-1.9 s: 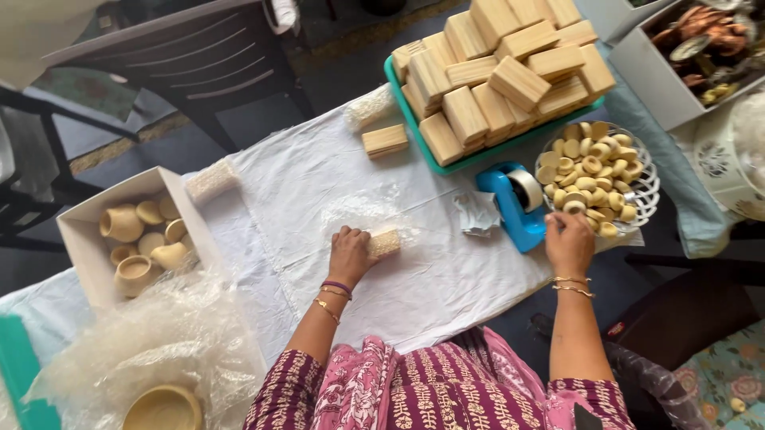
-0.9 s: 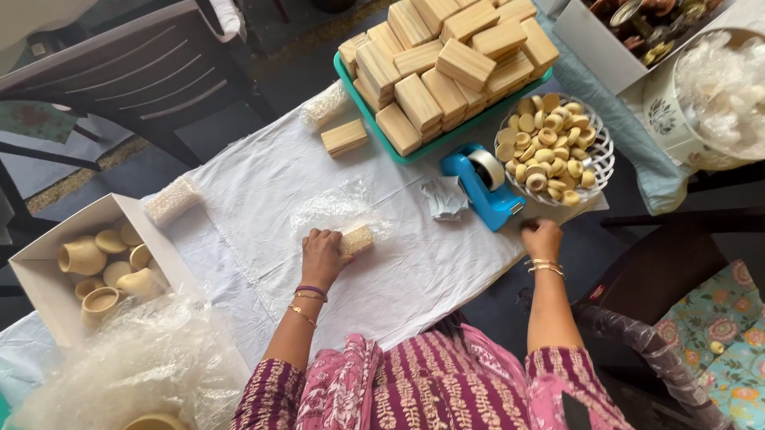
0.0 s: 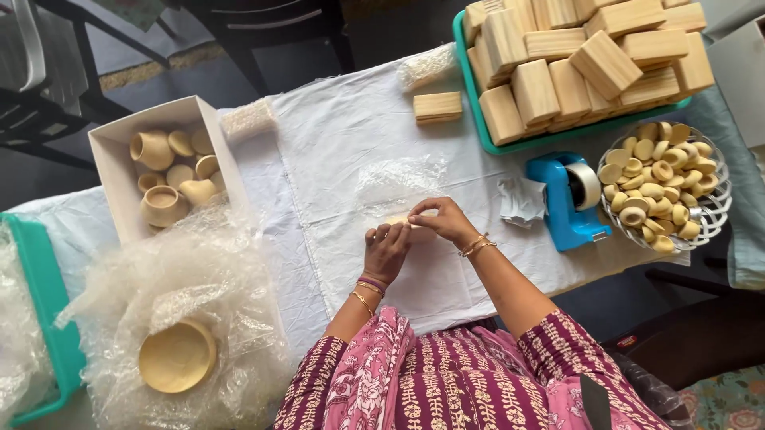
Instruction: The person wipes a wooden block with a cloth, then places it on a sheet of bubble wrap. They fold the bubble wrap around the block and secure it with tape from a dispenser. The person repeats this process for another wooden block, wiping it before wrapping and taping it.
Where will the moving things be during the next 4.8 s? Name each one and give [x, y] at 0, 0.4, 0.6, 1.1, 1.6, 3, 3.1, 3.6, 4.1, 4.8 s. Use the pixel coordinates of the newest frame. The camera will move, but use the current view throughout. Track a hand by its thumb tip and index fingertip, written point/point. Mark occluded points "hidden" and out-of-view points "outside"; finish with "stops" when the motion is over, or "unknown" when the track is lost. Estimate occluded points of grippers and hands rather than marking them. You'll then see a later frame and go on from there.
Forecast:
wooden block: [402, 226] [398, 226] [397, 224] [399, 222] [405, 216] [403, 221] [404, 222] [405, 222] [412, 218] [413, 214]
small bubble wrap sheet: [403, 193] [401, 193] [401, 191] [398, 194] [402, 189] [389, 222] [391, 222] [393, 221] [410, 217] [416, 213]
left hand: [406, 242]/[408, 224] [407, 243]/[407, 225] [407, 243]/[407, 225] [408, 241]/[406, 223] [396, 218]/[387, 185] [363, 236]/[357, 234] [371, 231]/[360, 230] [373, 228]/[369, 236] [400, 225]/[404, 214] [401, 225]/[406, 221]
right hand: [411, 221]/[412, 221] [407, 219]/[410, 216] [406, 216]/[416, 200] [408, 214]/[413, 219] [413, 229]/[410, 212] [420, 226]/[413, 217] [420, 228]/[412, 218] [419, 232]/[412, 218] [423, 235]/[412, 208] [448, 212]/[450, 212]

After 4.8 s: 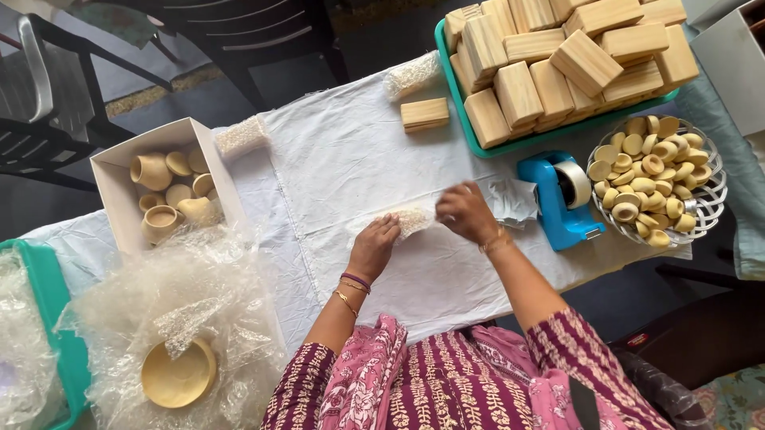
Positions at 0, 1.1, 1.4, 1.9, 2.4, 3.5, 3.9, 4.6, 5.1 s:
wooden block: [404, 222] [397, 235] [396, 235] [398, 233] [400, 230] [399, 229] [398, 228] [403, 228] [394, 232]
small bubble wrap sheet: [406, 221] [397, 233] [396, 235] [398, 233] [405, 227] [405, 226] [405, 225] [409, 225] [393, 230]
right hand: [439, 219]/[440, 218] [406, 236]/[402, 218] [407, 229]/[401, 220] [406, 224]/[404, 217] [593, 213]/[597, 210] [580, 221]/[585, 223] [602, 237]/[598, 240] [445, 235]/[445, 226] [399, 214]/[407, 207]

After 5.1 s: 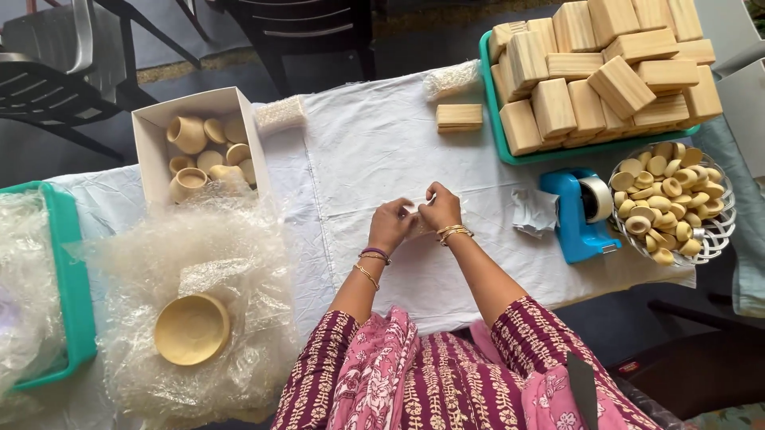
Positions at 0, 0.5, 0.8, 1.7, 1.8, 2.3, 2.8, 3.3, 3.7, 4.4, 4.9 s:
wooden block: [415, 222] [420, 226] [423, 224] [421, 240] [430, 240] [446, 228] [439, 221] stops
small bubble wrap sheet: [415, 220] [421, 225] [423, 223] [411, 237] [416, 235] [429, 224] [426, 222] [422, 216] [419, 216] [431, 213] [432, 218]
left hand: [416, 216]/[413, 208] [418, 217]/[417, 212] [414, 217]/[413, 210] [391, 223]/[390, 203] [344, 201]/[349, 185] [376, 210]/[373, 202] [371, 215]/[373, 208] [413, 224]/[386, 200] [393, 222]/[386, 203] [422, 223]/[416, 206] [420, 226]/[413, 210]
right hand: [421, 206]/[430, 199] [422, 213]/[439, 209] [423, 219]/[446, 217] [422, 257]/[432, 229] [432, 254]/[439, 227] [448, 242]/[452, 216] [446, 235]/[442, 208] [443, 232]/[439, 202] [445, 231]/[435, 194] [433, 207]/[449, 164] [440, 227]/[444, 211]

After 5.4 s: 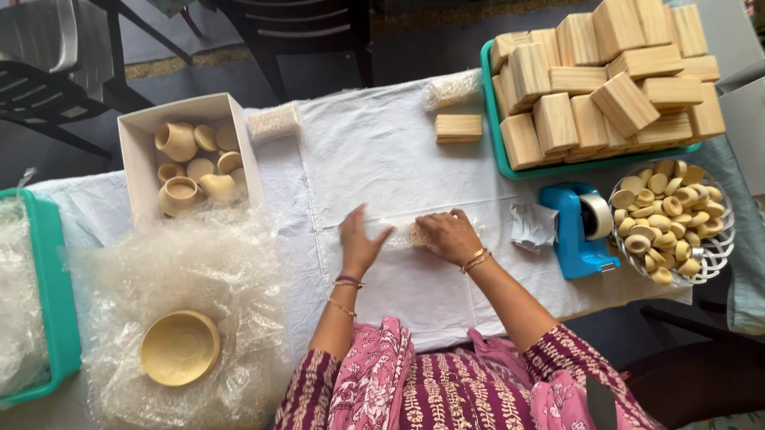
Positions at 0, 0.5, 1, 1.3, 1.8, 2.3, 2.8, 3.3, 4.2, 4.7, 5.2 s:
small bubble wrap sheet: [416, 234] [411, 239] [408, 239] [407, 239] [415, 227] [426, 223] [440, 220] [439, 222] [441, 222] [443, 221] [435, 221]
left hand: [386, 223]/[356, 207] [389, 233]/[391, 232] [400, 229]/[396, 228] [399, 233]/[391, 240] [394, 227]/[390, 222] [411, 239]/[409, 221] [420, 234]/[417, 230] [425, 231]/[421, 222] [424, 225]/[414, 214] [426, 239]/[422, 228] [423, 232]/[417, 226]
right hand: [425, 247]/[417, 218] [423, 249]/[407, 225] [421, 249]/[404, 231] [421, 246]/[401, 233] [421, 236]/[408, 220] [418, 238]/[420, 233] [428, 236]/[427, 229] [426, 238]/[428, 229] [428, 239]/[429, 224] [429, 239]/[430, 235] [515, 231]/[516, 220]

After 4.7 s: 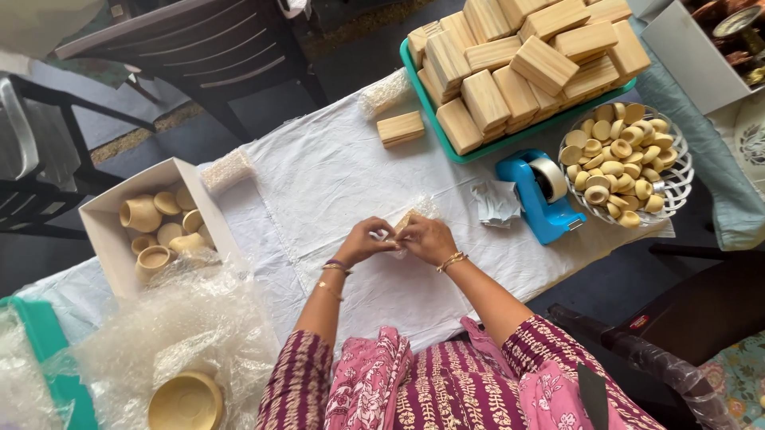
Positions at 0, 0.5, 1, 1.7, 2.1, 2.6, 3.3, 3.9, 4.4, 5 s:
wooden block: [406, 227] [403, 225] [405, 228] [403, 229] [408, 227] [406, 229] [399, 235] [403, 232] [415, 245] [410, 241]
small bubble wrap sheet: [409, 223] [404, 224] [406, 227] [405, 228] [409, 226] [407, 229] [396, 240] [401, 234] [416, 239] [410, 237]
left hand: [398, 245]/[392, 234] [394, 238]/[388, 233] [396, 239]/[390, 234] [394, 241]/[387, 236] [397, 240]/[388, 233] [396, 241]/[389, 236] [397, 241]/[388, 234] [399, 244]/[392, 232] [410, 262]/[397, 248] [402, 223]/[397, 224]
right hand: [398, 244]/[398, 240] [477, 217]/[474, 206] [567, 209]/[570, 208] [582, 230]/[579, 233] [579, 235]/[584, 236] [447, 256]/[447, 250] [398, 245]/[402, 238] [404, 233]/[421, 216] [422, 239]/[422, 240] [413, 230]/[414, 228]

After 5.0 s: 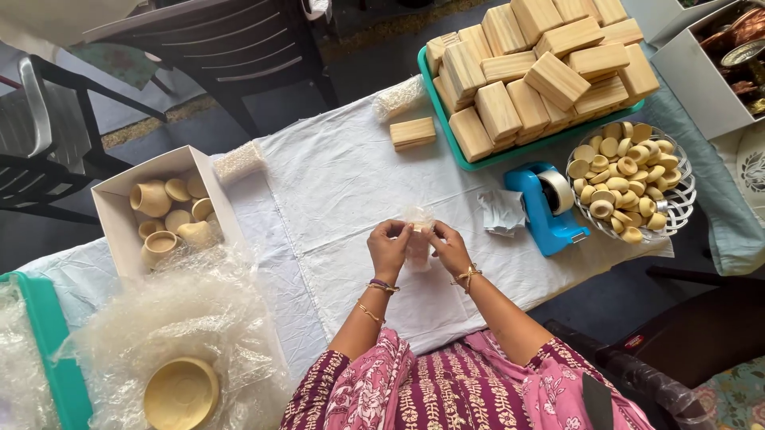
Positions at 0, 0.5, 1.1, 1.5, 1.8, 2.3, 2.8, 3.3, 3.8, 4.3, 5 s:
small bubble wrap sheet: [418, 238] [419, 241] [417, 245] [414, 244] [411, 252] [407, 247] [414, 247] [412, 253] [411, 250] stops
left hand: [411, 223]/[406, 225] [416, 231]/[412, 230] [411, 231]/[411, 225] [407, 230]/[408, 225] [402, 229]/[401, 226] [411, 256]/[398, 220] [421, 263]/[407, 229] [427, 279]/[401, 231] [427, 279]/[401, 227] [425, 276]/[401, 228] [424, 270]/[409, 235]
right hand: [422, 232]/[422, 230] [425, 226]/[418, 228] [418, 244]/[418, 226] [421, 228]/[415, 220] [412, 235]/[407, 224] [415, 258]/[408, 234] [414, 255]/[406, 228] [573, 223]/[575, 223] [580, 223]/[582, 225] [575, 247]/[572, 250] [407, 219]/[408, 222]

